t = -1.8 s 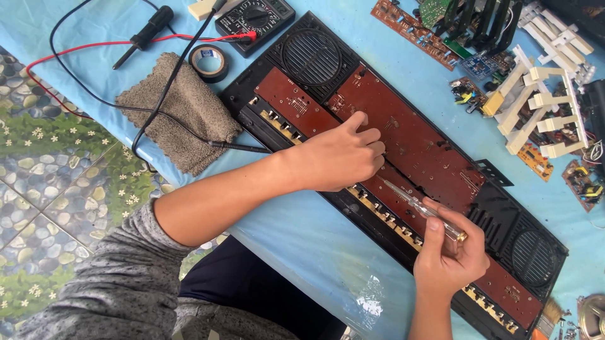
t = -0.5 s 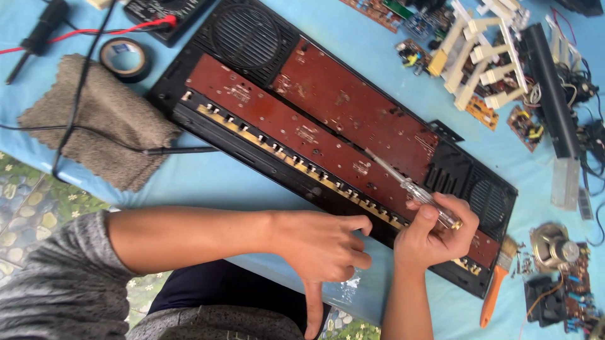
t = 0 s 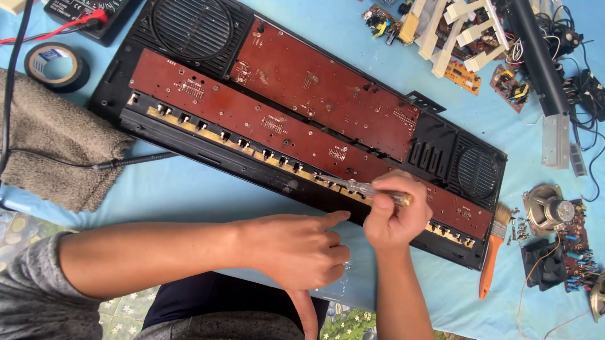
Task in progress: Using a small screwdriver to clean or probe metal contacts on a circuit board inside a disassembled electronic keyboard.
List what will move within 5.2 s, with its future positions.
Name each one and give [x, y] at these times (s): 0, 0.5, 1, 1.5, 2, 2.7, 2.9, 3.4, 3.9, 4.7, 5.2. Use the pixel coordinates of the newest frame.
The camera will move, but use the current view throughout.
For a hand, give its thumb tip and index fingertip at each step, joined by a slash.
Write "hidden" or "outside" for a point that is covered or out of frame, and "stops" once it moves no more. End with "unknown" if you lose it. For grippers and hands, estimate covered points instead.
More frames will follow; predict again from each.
clear-handled tester screwdriver with brass cap: [364, 189] [376, 188] [396, 198] [385, 193] [374, 191] [375, 190] [378, 189] [392, 189] [384, 185] [382, 184] [394, 186]
left hand: outside/[314, 261] [335, 167]/[311, 147] [316, 171]/[320, 134] [316, 173]/[316, 138] [314, 173]/[315, 140] [317, 172]/[317, 140] [328, 171]/[320, 140] [323, 168]/[316, 142] [324, 167]/[315, 144] [333, 167]/[315, 145] [334, 174]/[315, 148]
right hand: [382, 200]/[380, 185] [399, 200]/[392, 185] [424, 205]/[411, 191] [408, 198]/[398, 188] [395, 195]/[385, 184] [400, 191]/[390, 183] [402, 191]/[391, 182] [423, 195]/[411, 185] [412, 187]/[400, 178] [412, 182]/[400, 177] [428, 185]/[414, 179]

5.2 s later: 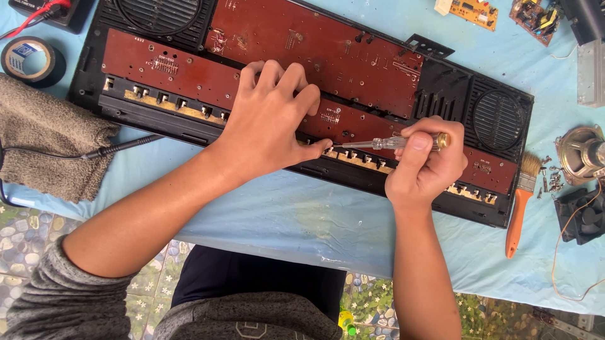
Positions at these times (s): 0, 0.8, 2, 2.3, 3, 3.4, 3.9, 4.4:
clear-handled tester screwdriver with brass cap: [389, 143] [360, 140] [352, 151] [350, 152] [348, 150] [345, 153] stops
right hand: [426, 136]/[413, 133] [344, 133]/[359, 142] [340, 138]/[343, 148] [334, 139]/[346, 149] [333, 140]/[349, 151] [341, 140]/[355, 155] [348, 142]/[355, 155] [350, 143]/[356, 155]

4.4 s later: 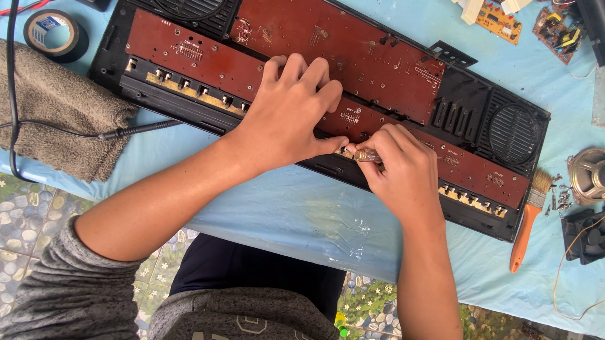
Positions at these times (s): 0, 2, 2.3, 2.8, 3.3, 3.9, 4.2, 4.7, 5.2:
clear-handled tester screwdriver with brass cap: [362, 155] hidden [455, 123] [425, 122] [419, 107] [402, 86] [397, 84] [402, 85] [390, 93]
left hand: [345, 139]/[320, 108] [321, 105]/[319, 98] [323, 110]/[322, 99] [328, 106]/[325, 98] [327, 106]/[326, 96] [323, 111]/[326, 100] [323, 110]/[323, 97] [325, 112]/[323, 100] [328, 109]/[323, 103]
right hand: [368, 144]/[373, 156] [548, 338]/outside [531, 121]/[468, 133] [478, 129]/[436, 138] [455, 99]/[437, 99] [455, 47]/[425, 81] [424, 52]/[410, 69] [457, 63]/[408, 64] [405, 76]/[398, 62]

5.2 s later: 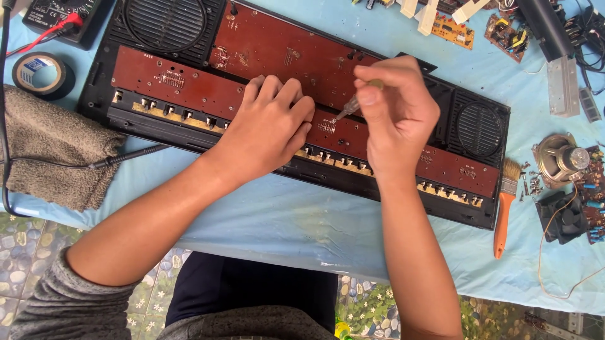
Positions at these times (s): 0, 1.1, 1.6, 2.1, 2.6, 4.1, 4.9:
clear-handled tester screwdriver with brass cap: [354, 103] [393, 151] [392, 154] [390, 153] [389, 154] [380, 157] [386, 155]
left hand: [306, 122]/[301, 116] [311, 122]/[304, 115] [312, 122]/[304, 116] [311, 122]/[303, 116] [312, 122]/[302, 116] [342, 180]/[332, 156] [340, 181]/[337, 157]
right hand: [364, 87]/[358, 76] [416, 154]/[407, 140] [415, 155]/[408, 142] [415, 153]/[405, 142] [413, 156]/[404, 145] [351, 159]/[378, 161] [356, 157]/[386, 160]

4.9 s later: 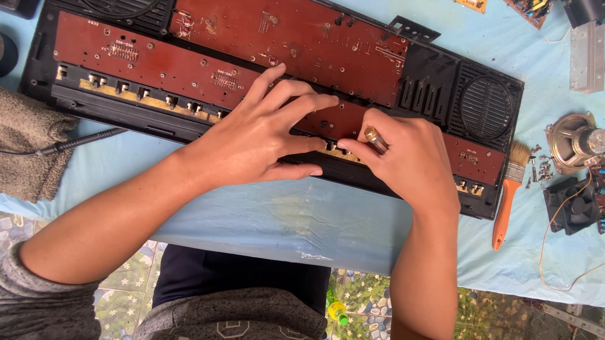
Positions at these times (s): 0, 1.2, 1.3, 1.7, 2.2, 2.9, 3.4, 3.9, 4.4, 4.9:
clear-handled tester screwdriver with brass cap: [375, 139] [365, 140] [366, 140] [367, 140] [368, 138] [362, 140] [369, 142] [364, 140] stops
left hand: [321, 170]/[318, 142] [318, 174]/[323, 141] [319, 173]/[321, 141] [317, 175]/[320, 144] [316, 182]/[328, 144] [322, 184]/[322, 143] [320, 177]/[324, 143] [323, 184]/[321, 144] [318, 178]/[326, 146] [322, 182]/[323, 141]

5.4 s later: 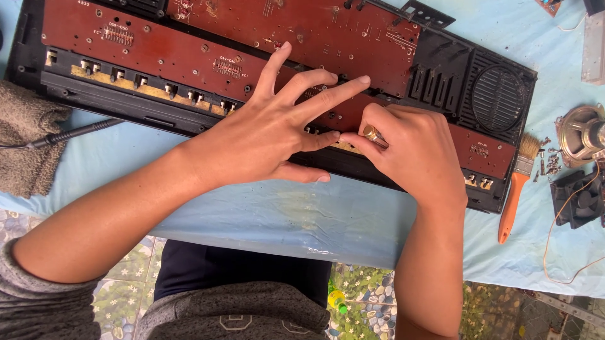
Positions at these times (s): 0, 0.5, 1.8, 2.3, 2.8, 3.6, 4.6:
clear-handled tester screwdriver with brass cap: [375, 137] [376, 136] [402, 131] [415, 130] [402, 130] [401, 129] [397, 129]
left hand: [329, 177]/[337, 135] [334, 171]/[335, 141] [324, 179]/[359, 100] stops
right hand: [339, 135]/[378, 138] [344, 137]/[379, 138] [362, 141]/[398, 140] [370, 143]/[408, 139] [358, 144]/[398, 139] stops

